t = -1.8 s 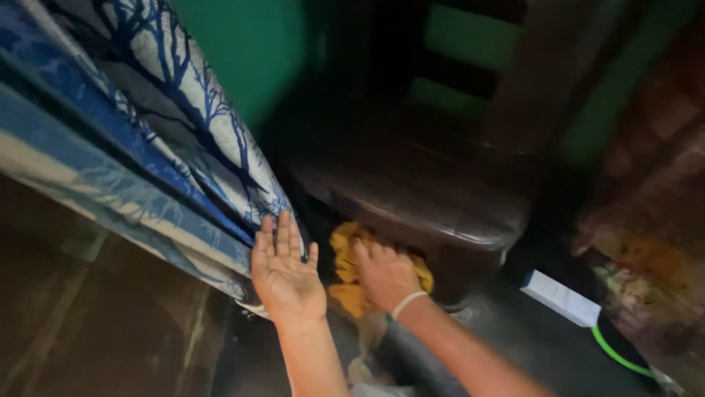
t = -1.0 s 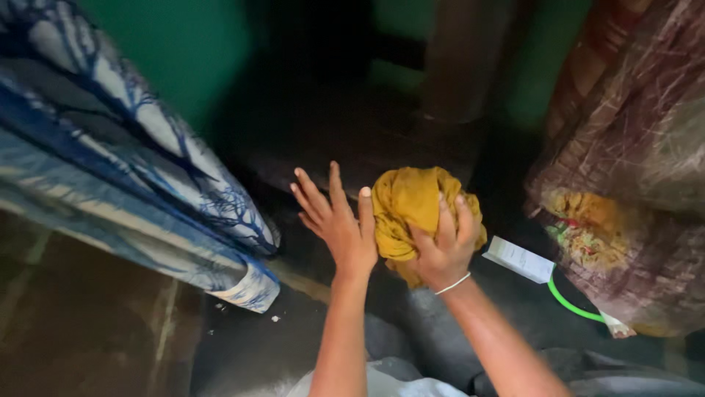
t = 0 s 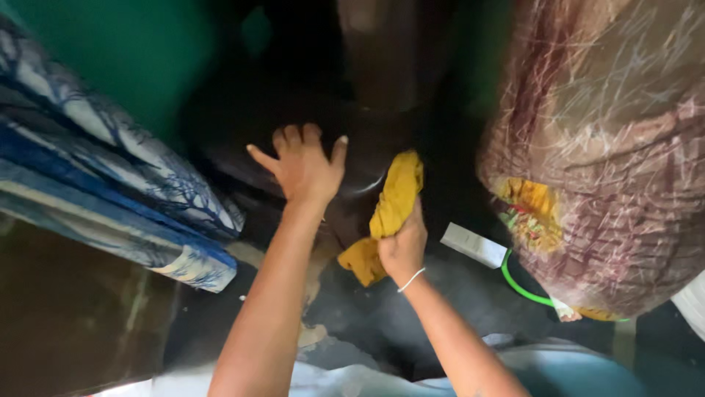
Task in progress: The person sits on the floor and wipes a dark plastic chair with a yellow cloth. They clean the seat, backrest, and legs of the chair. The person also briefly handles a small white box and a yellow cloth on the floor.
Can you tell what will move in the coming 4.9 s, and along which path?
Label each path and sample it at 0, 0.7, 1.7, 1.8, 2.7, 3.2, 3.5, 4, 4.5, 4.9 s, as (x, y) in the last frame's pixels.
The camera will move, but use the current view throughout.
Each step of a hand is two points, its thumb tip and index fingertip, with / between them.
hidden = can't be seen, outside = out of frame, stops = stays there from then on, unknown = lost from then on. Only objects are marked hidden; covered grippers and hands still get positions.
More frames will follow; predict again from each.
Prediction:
yellow cloth: (388, 215) (379, 256) (400, 235) (406, 230) (409, 228) (413, 181) (404, 152) (400, 224) (412, 206) (417, 224)
left hand: (341, 142)/(315, 132) (343, 138)/(310, 123) (345, 133)/(313, 118) (345, 133)/(314, 118) (342, 136)/(314, 125) stops
right hand: (386, 217)/(393, 190) (375, 259)/(392, 233) (390, 253)/(409, 218) (402, 229)/(412, 203) (403, 215)/(425, 188) (393, 168)/(399, 155) (384, 140)/(395, 119) (390, 189)/(411, 184) (394, 168)/(403, 147) (408, 214)/(437, 189)

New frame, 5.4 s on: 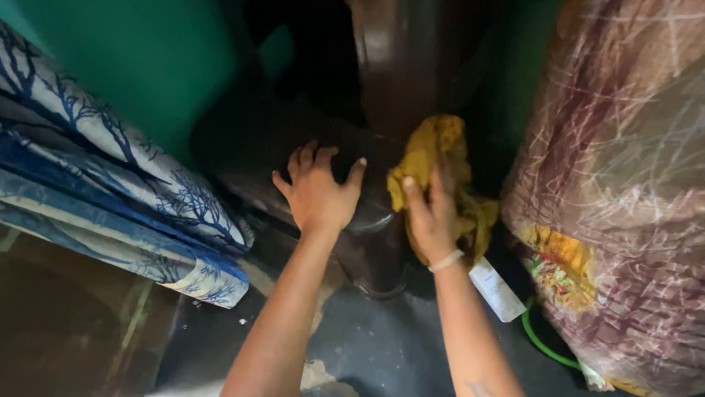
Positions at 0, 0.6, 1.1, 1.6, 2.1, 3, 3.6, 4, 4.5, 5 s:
yellow cloth: (443, 182) (434, 210) (437, 229) (385, 240) (399, 274) (418, 297) (416, 291) (439, 291) (442, 311) (431, 307)
left hand: (361, 165)/(334, 152) (362, 167)/(336, 154) (360, 170)/(333, 156) (367, 168)/(341, 154) (364, 167)/(339, 153) (359, 169)/(338, 160) (357, 159)/(343, 155) (320, 254)/(291, 235) (355, 275)/(333, 257) (393, 299)/(337, 260)
right hand: (421, 186)/(433, 164) (447, 177)/(442, 165) (412, 231)/(438, 214) (356, 251)/(383, 222) (376, 282)/(414, 264) (370, 315)/(365, 298) (377, 321)/(368, 300) (410, 318)/(414, 305) (460, 293)/(451, 265) (416, 292)/(425, 283)

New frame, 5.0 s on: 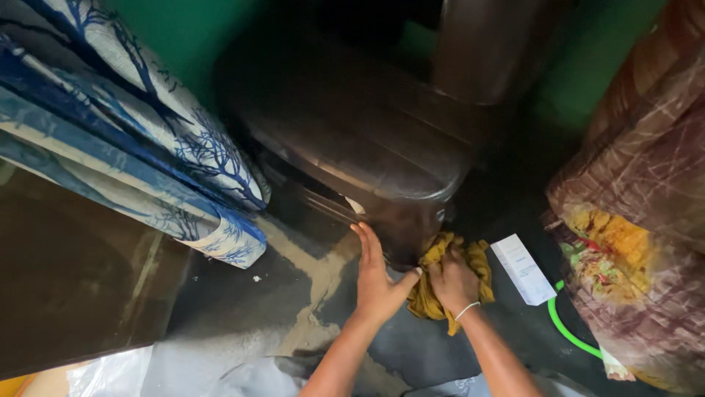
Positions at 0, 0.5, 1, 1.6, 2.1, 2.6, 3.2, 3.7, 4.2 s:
yellow cloth: (446, 280) (432, 295) (430, 275) (433, 276) (432, 272) (435, 274) (428, 274) (465, 279) (441, 270)
left hand: (416, 272)/(358, 223) (406, 257)/(354, 218) (393, 243)/(343, 210) (392, 244)/(342, 211) (393, 241)/(343, 210) (395, 244)/(344, 209) (393, 240)/(344, 205) stops
right hand: (433, 263)/(442, 255) (449, 263)/(440, 263) (437, 262)/(442, 244) (437, 267)/(442, 242) (433, 269)/(438, 242) (434, 273)/(436, 249) (434, 263)/(436, 249) (531, 261)/(541, 259) (443, 239)/(468, 211)

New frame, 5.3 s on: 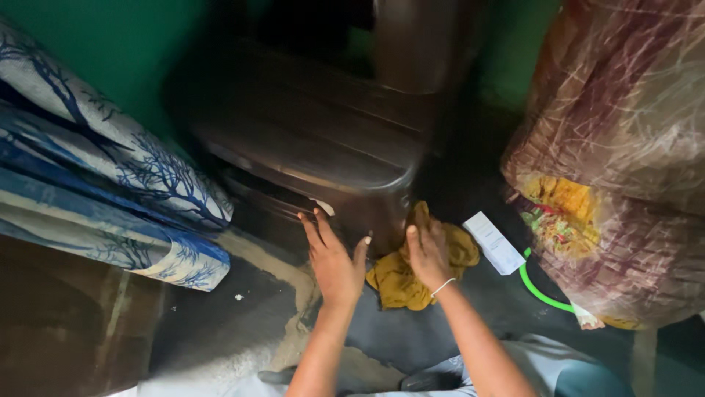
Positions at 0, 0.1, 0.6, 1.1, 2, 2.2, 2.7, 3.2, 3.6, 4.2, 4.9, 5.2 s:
yellow cloth: (412, 265) (411, 269) (417, 250) (416, 253) (446, 195) (441, 207) (451, 198) (451, 191) (390, 166) (432, 211) (444, 187) (437, 208)
right hand: (410, 228)/(421, 206) (412, 230)/(422, 209) (423, 183)/(434, 149) (422, 200)/(432, 161) (434, 190)/(443, 154) (442, 192)/(441, 172) (423, 213)/(426, 206) (474, 193)/(499, 140) (418, 169)/(443, 133) (439, 198)/(429, 185) (441, 168)/(448, 155) (420, 200)/(439, 188)

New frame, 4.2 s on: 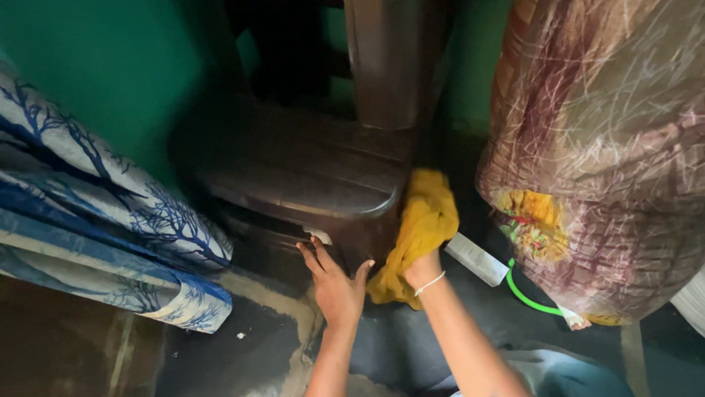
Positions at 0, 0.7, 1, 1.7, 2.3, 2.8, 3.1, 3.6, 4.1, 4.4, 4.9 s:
yellow cloth: (420, 232) (429, 208) (425, 228) (376, 316) (251, 303) (293, 296) (231, 277) (136, 173) (245, 252) (216, 232) (199, 214)
left hand: (372, 261)/(310, 238) (375, 262)/(310, 238) (375, 265)/(314, 242) (366, 293)/(330, 268) (276, 258)/(273, 254) (261, 256)/(250, 257) (145, 238)/(137, 236) (164, 161)/(164, 145) (178, 177)/(182, 177) (215, 236)/(217, 229) (216, 208)/(196, 200)
right hand: (425, 218)/(414, 207) (424, 190)/(429, 178) (407, 223)/(424, 209) (360, 301)/(369, 275) (318, 178)/(324, 167) (324, 177)/(328, 166) (333, 174)/(340, 167) (356, 176)/(362, 164) (341, 171)/(348, 158) (336, 176)/(342, 159) (359, 167)/(366, 155)

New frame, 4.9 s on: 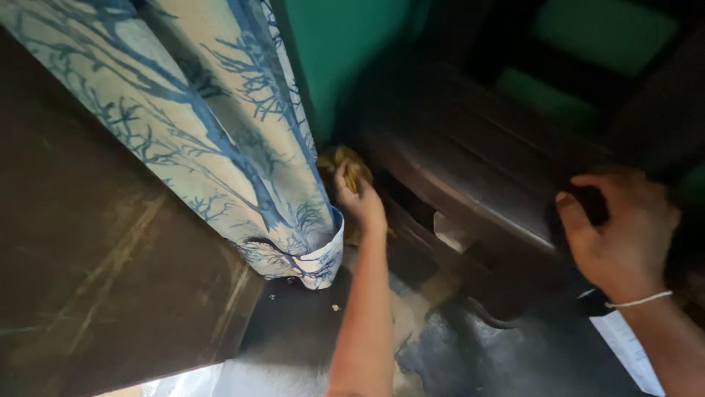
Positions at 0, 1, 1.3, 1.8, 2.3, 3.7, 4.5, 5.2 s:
yellow cloth: (346, 176) (359, 175) (442, 141) (392, 111) (421, 133) (458, 155) (480, 187) (428, 140)
left hand: (363, 177)/(348, 163) (366, 169)/(360, 162) (505, 173)/(506, 127) (465, 106)/(461, 74) (522, 156)/(510, 123) (569, 184)/(561, 151) (605, 238)/(602, 206) (553, 119)/(531, 109)
right hand: (569, 203)/(584, 193) (566, 195)/(581, 184) (580, 206)/(598, 182) (574, 205)/(587, 188) (574, 200)/(580, 190) (645, 215)/(686, 181) (656, 218)/(694, 185) (647, 207)/(689, 177)

